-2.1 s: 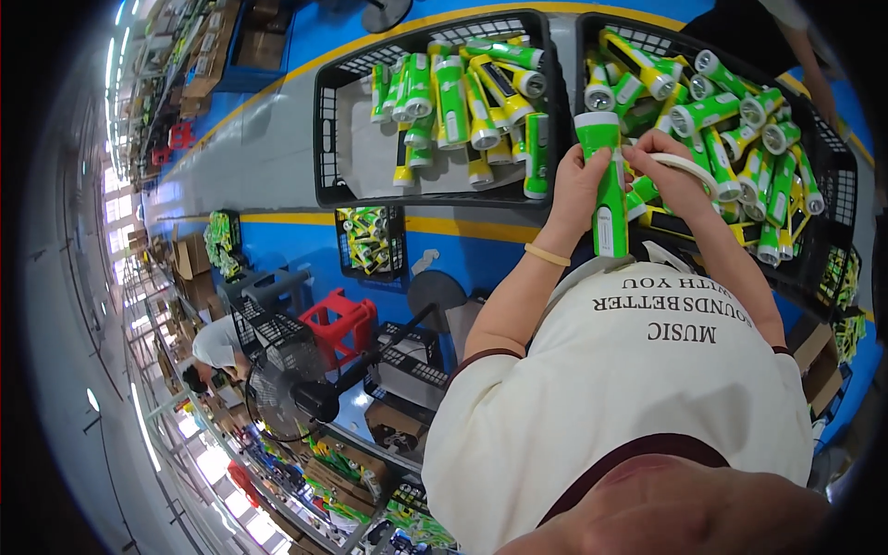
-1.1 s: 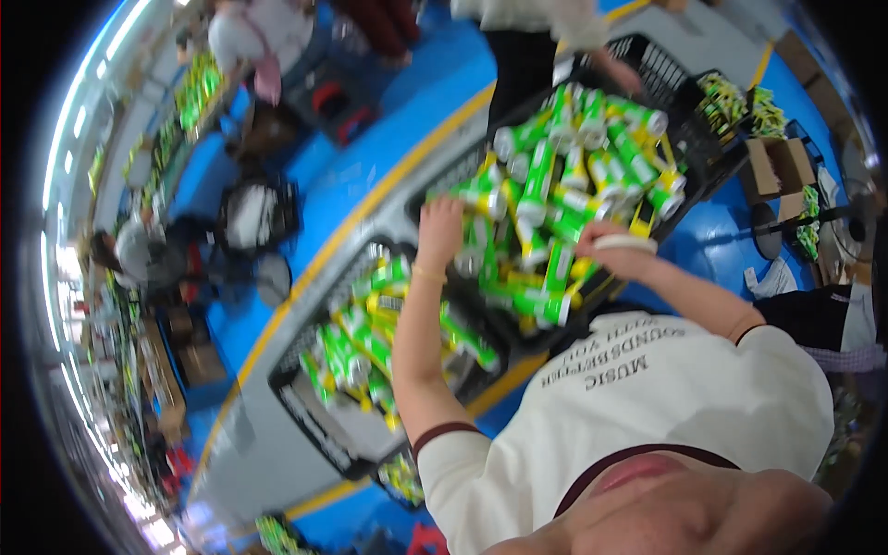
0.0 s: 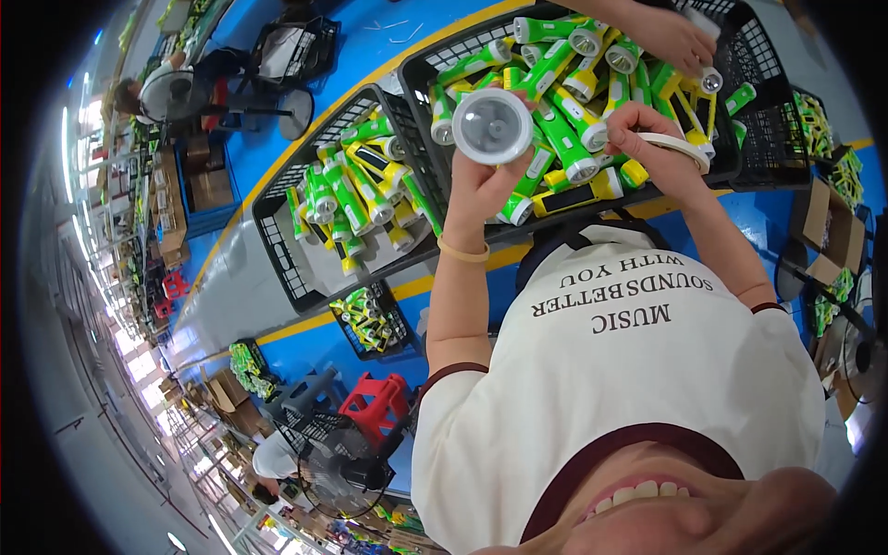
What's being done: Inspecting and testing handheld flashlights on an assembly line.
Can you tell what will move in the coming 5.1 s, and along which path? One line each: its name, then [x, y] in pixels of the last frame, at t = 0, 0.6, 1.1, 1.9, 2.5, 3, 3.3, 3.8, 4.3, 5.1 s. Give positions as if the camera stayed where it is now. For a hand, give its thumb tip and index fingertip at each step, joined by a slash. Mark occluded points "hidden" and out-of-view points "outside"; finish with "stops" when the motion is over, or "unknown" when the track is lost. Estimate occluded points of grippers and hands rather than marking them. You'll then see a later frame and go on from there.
roll of white tape: [674, 148] [585, 145] [479, 155] [595, 146] [596, 169] [595, 161] [580, 163] [516, 172] [563, 156] [671, 171]
green and yellow flashlight: [493, 132] [470, 174] [387, 224] [330, 259] [330, 259] [330, 259] [330, 259] [330, 259] [330, 259] hidden
green and yellow flashlight: hidden hidden hidden [459, 122] [517, 166] [519, 196] [500, 203] [446, 226] [333, 247] [331, 253]
left hand: [531, 150]/[507, 94] [483, 145]/[482, 111] [416, 184]/[423, 178] [449, 135]/[454, 118] [533, 202]/[485, 125] [464, 162]/[508, 151] [471, 176]/[510, 163] [458, 201]/[456, 190] [349, 239]/[340, 245] [435, 132]/[459, 124]
right hand: [612, 129]/[612, 132] [504, 154]/[521, 149] [428, 180]/[445, 174] [539, 136]/[549, 140] [561, 204]/[570, 195] [529, 179]/[538, 181] [517, 181]/[528, 186] [464, 195]/[482, 194] [513, 151]/[524, 155] [632, 142]/[634, 148]

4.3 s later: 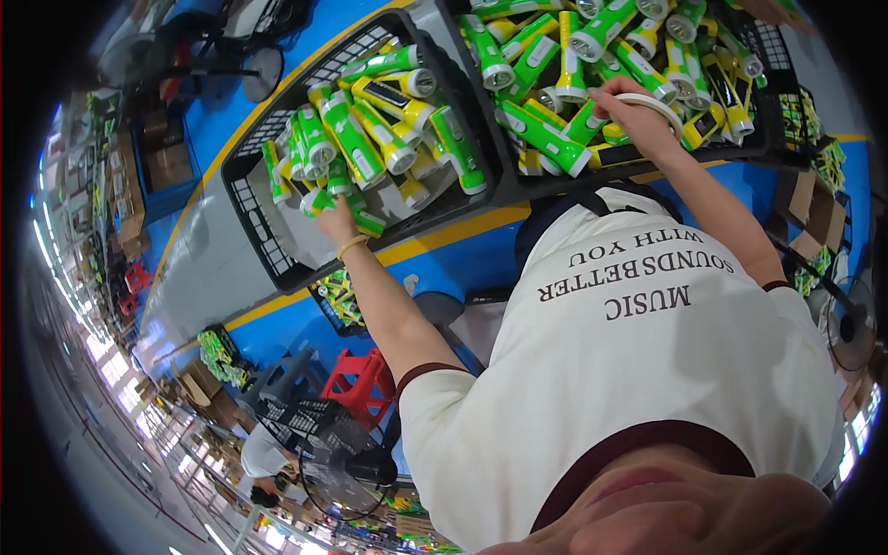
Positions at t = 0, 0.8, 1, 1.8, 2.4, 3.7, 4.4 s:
roll of white tape: [649, 110] [736, 145] [739, 143] [737, 138] [688, 116] [718, 116] [711, 118]
green and yellow flashlight: [486, 51] [490, 59] [486, 64] [625, 106] [600, 134] [365, 208] [365, 208]
green and yellow flashlight: hidden hidden hidden hidden hidden [581, 122] [640, 127]
left hand: [345, 195]/[333, 203] [475, 67]/[500, 64] [482, 62]/[504, 58] [639, 142]/[586, 58] [588, 112]/[596, 96] [564, 133]/[568, 103] [568, 118]/[598, 69]
right hand: [595, 94]/[601, 101] [707, 111]/[705, 117] [710, 110]/[707, 116] [694, 151]/[694, 154] [625, 111]/[637, 101] [681, 83]/[676, 88] [656, 132]/[660, 132]

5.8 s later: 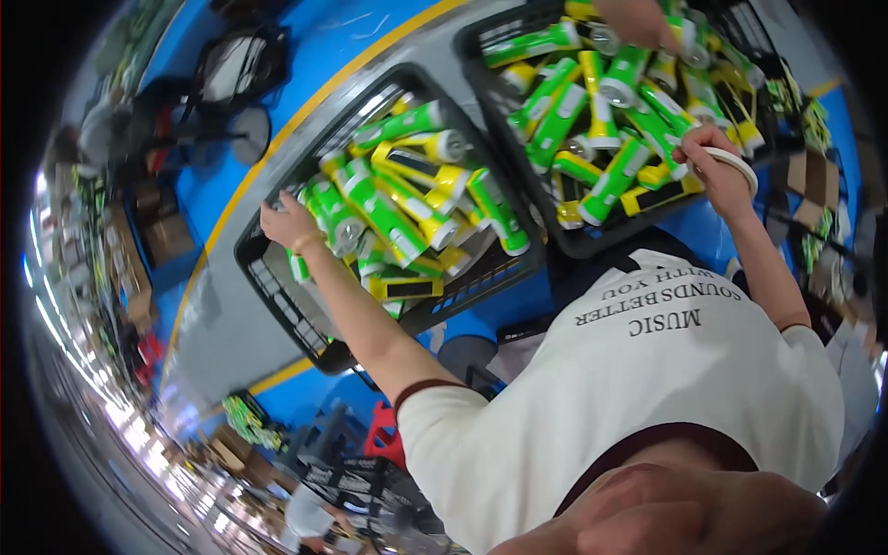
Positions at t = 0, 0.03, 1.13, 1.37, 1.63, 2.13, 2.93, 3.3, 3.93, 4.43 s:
roll of white tape: [727, 166] [732, 171] [756, 189] [764, 189] [768, 203] [724, 178] [654, 128] [714, 184] [752, 174] [757, 147]
green and yellow flashlight: hidden hidden [708, 193] [673, 199] [669, 205] [659, 206] [315, 301] hidden hidden hidden
green and yellow flashlight: hidden hidden hidden hidden hidden hidden [527, 57] [527, 57] [557, 43] [724, 159]
left hand: [297, 194]/[284, 202] [299, 176]/[280, 179] [635, 242]/[606, 209] [673, 211]/[666, 167] [664, 193]/[654, 148] [662, 199]/[651, 164] [294, 291]/[294, 295] [274, 189]/[254, 199] [564, 57]/[532, 23] [662, 115]/[673, 91]
right hand: [686, 143]/[684, 145] [695, 148]/[692, 150] [734, 198]/[728, 197] [754, 178]/[744, 185] [734, 210]/[728, 211] [672, 181]/[681, 164] [598, 121]/[604, 128] [666, 160]/[669, 166] [715, 152]/[714, 157] [718, 139]/[712, 144]

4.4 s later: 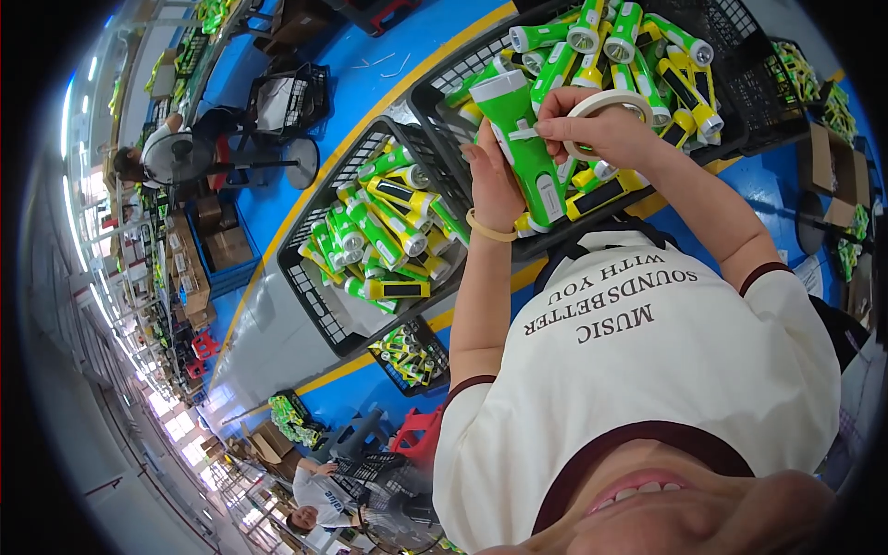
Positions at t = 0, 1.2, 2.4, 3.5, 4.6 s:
roll of white tape: [608, 119] [522, 173] [640, 93] [491, 176] [677, 150]
green and yellow flashlight: [522, 146] [315, 287] [325, 252] stops
green and yellow flashlight: hidden hidden [516, 141] [435, 223] [321, 262]
left hand: [466, 131]/[508, 103] [314, 283]/[309, 286] [484, 113]/[517, 98] [441, 208]/[435, 196] [483, 126]/[468, 114]
right hand: [542, 128]/[550, 134] [479, 183]/[490, 184] [586, 90]/[587, 97] [446, 208]/[460, 200] [632, 130]/[635, 134]

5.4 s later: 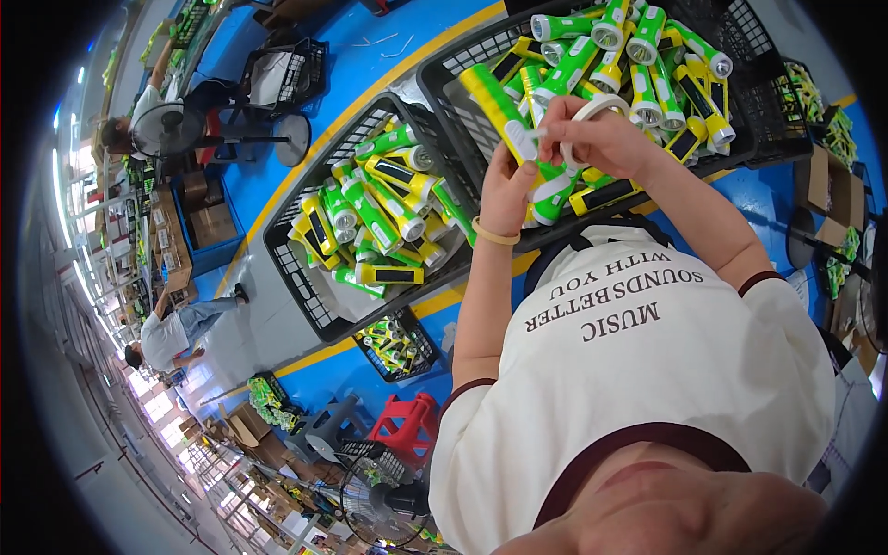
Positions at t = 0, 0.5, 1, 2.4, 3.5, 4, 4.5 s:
roll of white tape: [595, 128] [559, 138] [494, 167] [630, 133] [498, 156] [674, 150] [706, 138]
green and yellow flashlight: [505, 122] [473, 149] [420, 197] hidden hidden hidden hidden
green and yellow flashlight: hidden hidden hidden [522, 120] [321, 305] [339, 291] [339, 291]
green and yellow flashlight: hidden hidden hidden hidden hidden [526, 101] [549, 61]
left hand: [531, 159]/[530, 133] [514, 189]/[486, 137] [439, 213]/[433, 198] [533, 164]/[525, 137] [329, 295]/[336, 294] [521, 120]/[492, 91] [575, 86]/[532, 43]
right hand: [553, 126]/[555, 135] [505, 174]/[518, 174] [451, 205]/[464, 194] [577, 141]/[578, 148] [449, 170]/[459, 171] [635, 112]/[638, 118] [662, 113]/[662, 117]

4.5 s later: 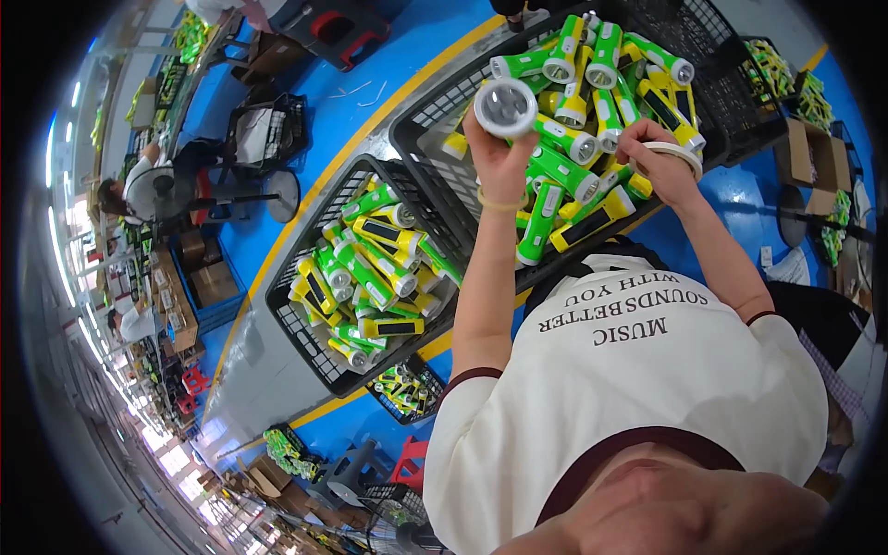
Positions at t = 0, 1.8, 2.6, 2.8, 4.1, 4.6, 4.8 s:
roll of white tape: [672, 157] [599, 177] [662, 162] [608, 182] [468, 209] [656, 153] [686, 165]
green and yellow flashlight: [505, 114] [312, 324] hidden hidden hidden hidden hidden
green and yellow flashlight: hidden hidden [507, 178] [495, 199] [339, 344] stops
left hand: [535, 132]/[488, 95] [328, 320]/[316, 326] [553, 191]/[525, 167] [528, 205]/[486, 180] [335, 333]/[343, 334] [498, 183]/[486, 161] [554, 145]/[567, 124]
right hand: [624, 141]/[625, 144] [550, 170]/[557, 173] [615, 148]/[617, 152] [555, 200]/[559, 200] [426, 228]/[436, 226] [616, 120]/[621, 128] [645, 136]/[650, 144]

